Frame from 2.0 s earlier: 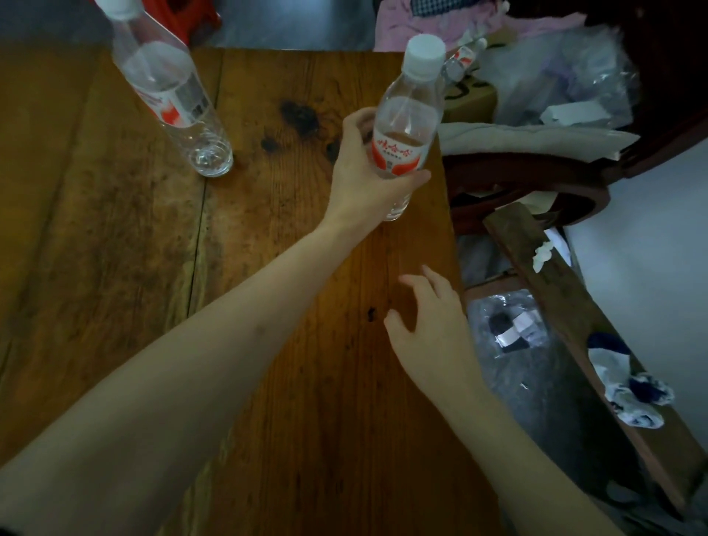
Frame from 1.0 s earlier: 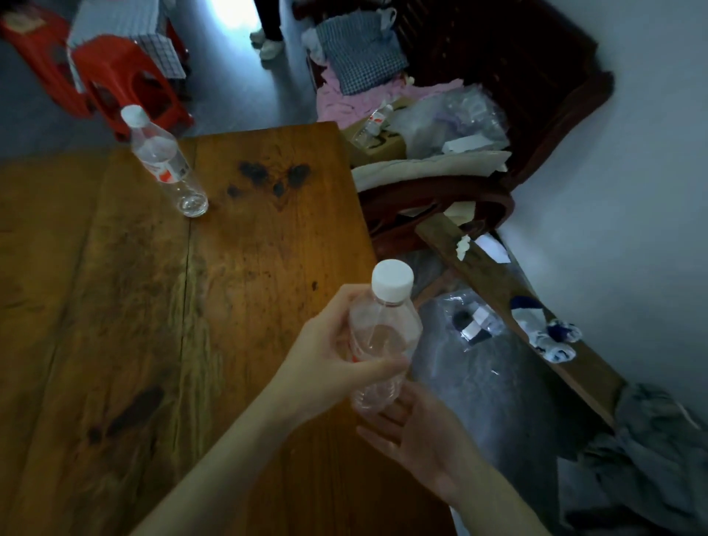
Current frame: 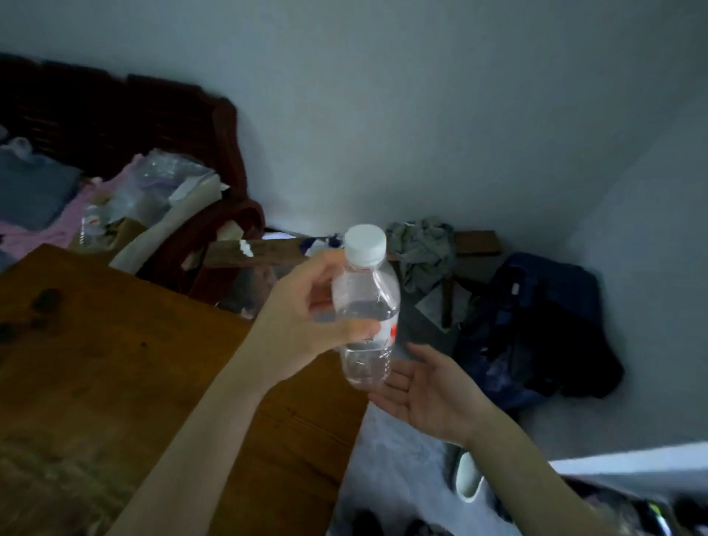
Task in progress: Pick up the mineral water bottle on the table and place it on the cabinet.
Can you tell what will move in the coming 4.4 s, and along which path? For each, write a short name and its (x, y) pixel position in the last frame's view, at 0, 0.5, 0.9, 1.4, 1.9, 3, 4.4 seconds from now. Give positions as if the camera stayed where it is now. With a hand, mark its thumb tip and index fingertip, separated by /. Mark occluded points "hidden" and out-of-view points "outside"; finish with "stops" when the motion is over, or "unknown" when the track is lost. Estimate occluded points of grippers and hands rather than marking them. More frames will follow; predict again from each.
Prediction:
clear water bottle with white cap and red label: (366, 312) outside hidden hidden hidden hidden hidden
left hand: (376, 325)/(361, 262) outside unknown
right hand: (402, 347)/(366, 366) outside unknown

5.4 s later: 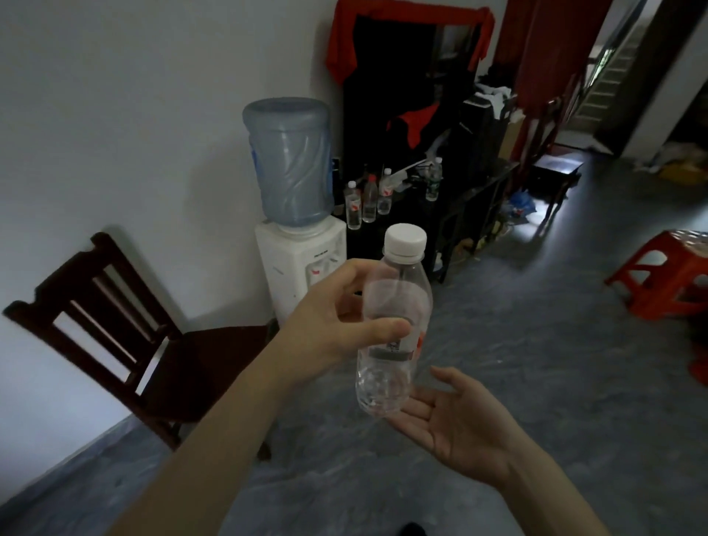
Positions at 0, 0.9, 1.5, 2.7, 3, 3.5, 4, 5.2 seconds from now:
clear water bottle with white cap and red label: (394, 324) (394, 202) (383, 170) (400, 198) (401, 199) (403, 199) (403, 199) hidden
left hand: (405, 328)/(395, 273) (403, 183)/(396, 172) (387, 158)/(383, 146) (408, 188)/(398, 181) (410, 193)/(399, 187) (406, 193)/(395, 179) (391, 181)/(385, 165) (341, 233)/(316, 232)
right hand: (422, 371)/(380, 394) (406, 234)/(389, 245) (394, 190)/(378, 198) (409, 210)/(405, 211) (411, 211)/(407, 209) (413, 195)/(412, 204) (405, 180)/(409, 181) (338, 234)/(322, 237)

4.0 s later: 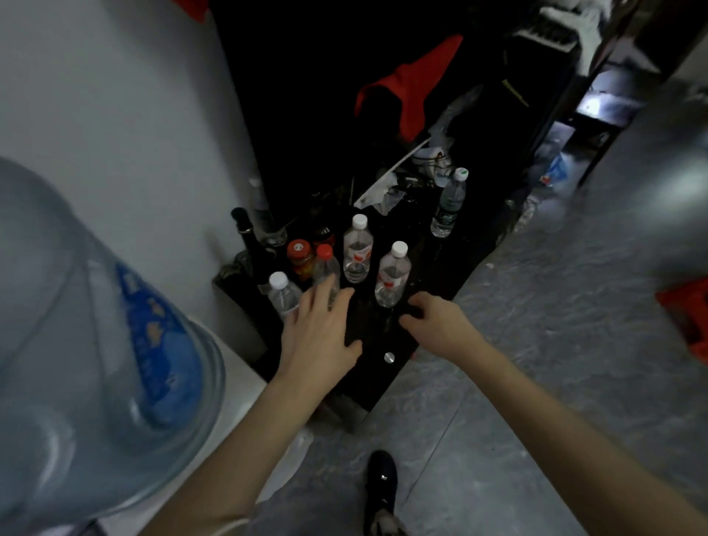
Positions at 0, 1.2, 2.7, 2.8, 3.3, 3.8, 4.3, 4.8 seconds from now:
right hand: (402, 316)/(409, 300) outside unknown

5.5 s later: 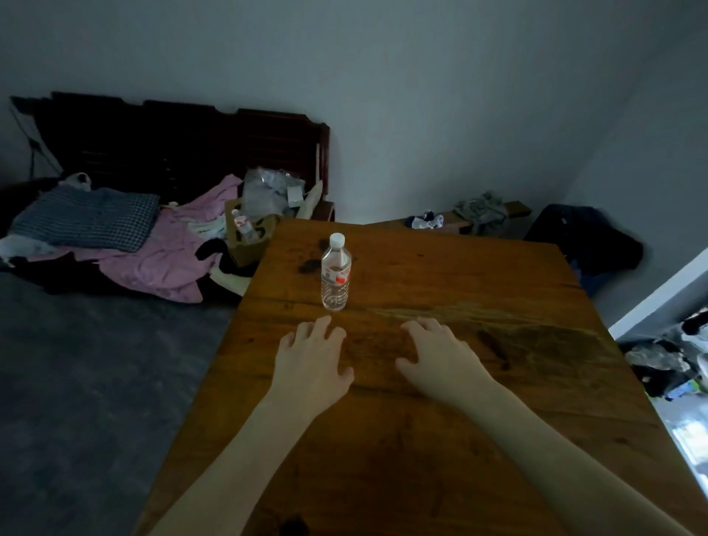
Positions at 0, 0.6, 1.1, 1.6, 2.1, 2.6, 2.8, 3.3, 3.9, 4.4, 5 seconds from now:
clear water bottle with white cap and red label: (335, 274) (335, 274) (335, 274) (350, 268) (404, 299) (478, 342) (513, 359) (652, 495) hidden hidden hidden
left hand: (355, 362)/(348, 328) (340, 328)/(332, 307) (350, 298)/(321, 281) (363, 273)/(345, 252) (424, 306)/(416, 264) (511, 370)/(508, 306) (558, 399)/(554, 323) outside unknown
right hand: (393, 359)/(400, 321) (367, 329)/(369, 305) (360, 327)/(361, 309) (362, 329)/(364, 319) (433, 332)/(408, 340) (497, 375)/(460, 381) (528, 398)/(485, 400) outside/(566, 521) unknown

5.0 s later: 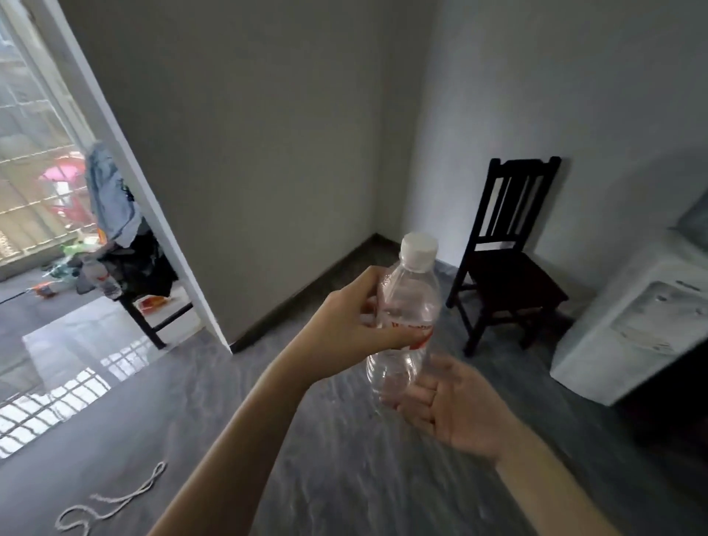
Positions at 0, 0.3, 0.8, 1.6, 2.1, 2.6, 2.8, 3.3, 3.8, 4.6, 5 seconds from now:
clear water bottle with white cap and red label: (404, 320) (432, 318) (615, 387) outside outside outside outside outside outside outside outside
left hand: (421, 333)/(407, 285) (445, 332)/(442, 286) (639, 412)/(650, 351) outside outside outside outside outside outside outside outside
right hand: (419, 359)/(393, 386) (439, 366)/(403, 376) (615, 449)/(546, 438) outside outside outside outside outside outside outside outside

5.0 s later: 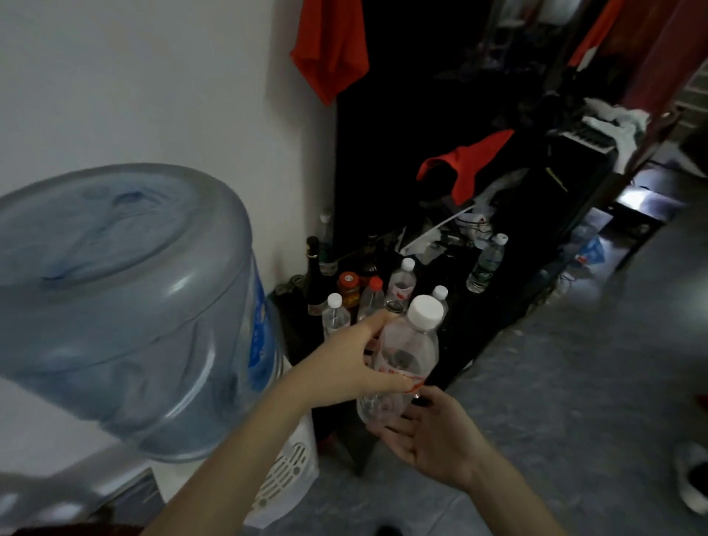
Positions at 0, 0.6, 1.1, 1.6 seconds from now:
clear water bottle with white cap and red label: (400, 364) (418, 319) (405, 325) (399, 337)
left hand: (416, 380)/(413, 322) (436, 320)/(428, 277) (418, 329)/(410, 299) (408, 340)/(399, 316)
right hand: (407, 389)/(375, 408) (427, 338)/(406, 354) (414, 340)/(402, 348) (409, 344)/(398, 349)

